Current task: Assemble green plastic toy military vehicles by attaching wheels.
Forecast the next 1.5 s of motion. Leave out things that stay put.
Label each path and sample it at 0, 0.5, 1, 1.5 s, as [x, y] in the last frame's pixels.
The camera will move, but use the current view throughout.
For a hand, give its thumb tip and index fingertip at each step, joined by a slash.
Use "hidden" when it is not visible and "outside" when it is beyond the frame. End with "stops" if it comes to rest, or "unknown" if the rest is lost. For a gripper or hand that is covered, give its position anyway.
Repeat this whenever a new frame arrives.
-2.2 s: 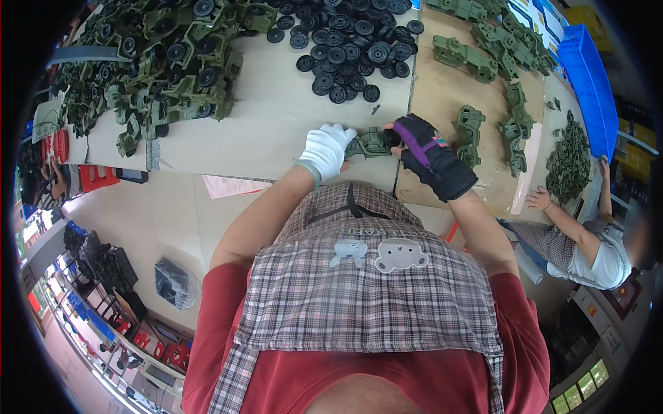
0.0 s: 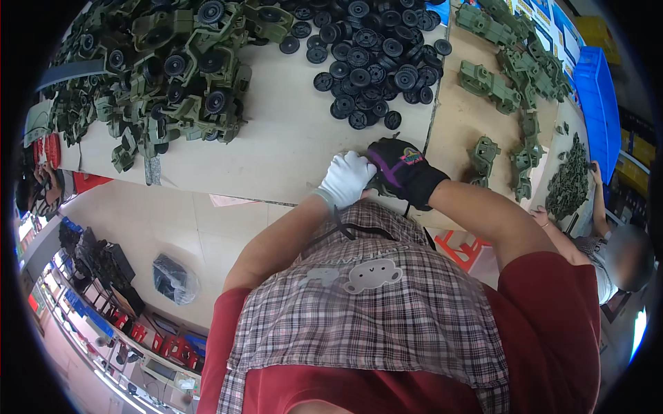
green toy military vehicle: [377, 180] [378, 179] [353, 155] [364, 168]
black plastic wheel: hidden hidden [359, 190] [367, 202]
black plastic wheel: [393, 120] [393, 120] [395, 117] [383, 157]
left hand: [366, 190]/[365, 171] [363, 183]/[370, 162] [364, 171]/[328, 133] [369, 187]/[343, 143]
right hand: [375, 172]/[374, 159] [383, 159]/[384, 149] [393, 122]/[399, 109] [381, 154]/[382, 147]

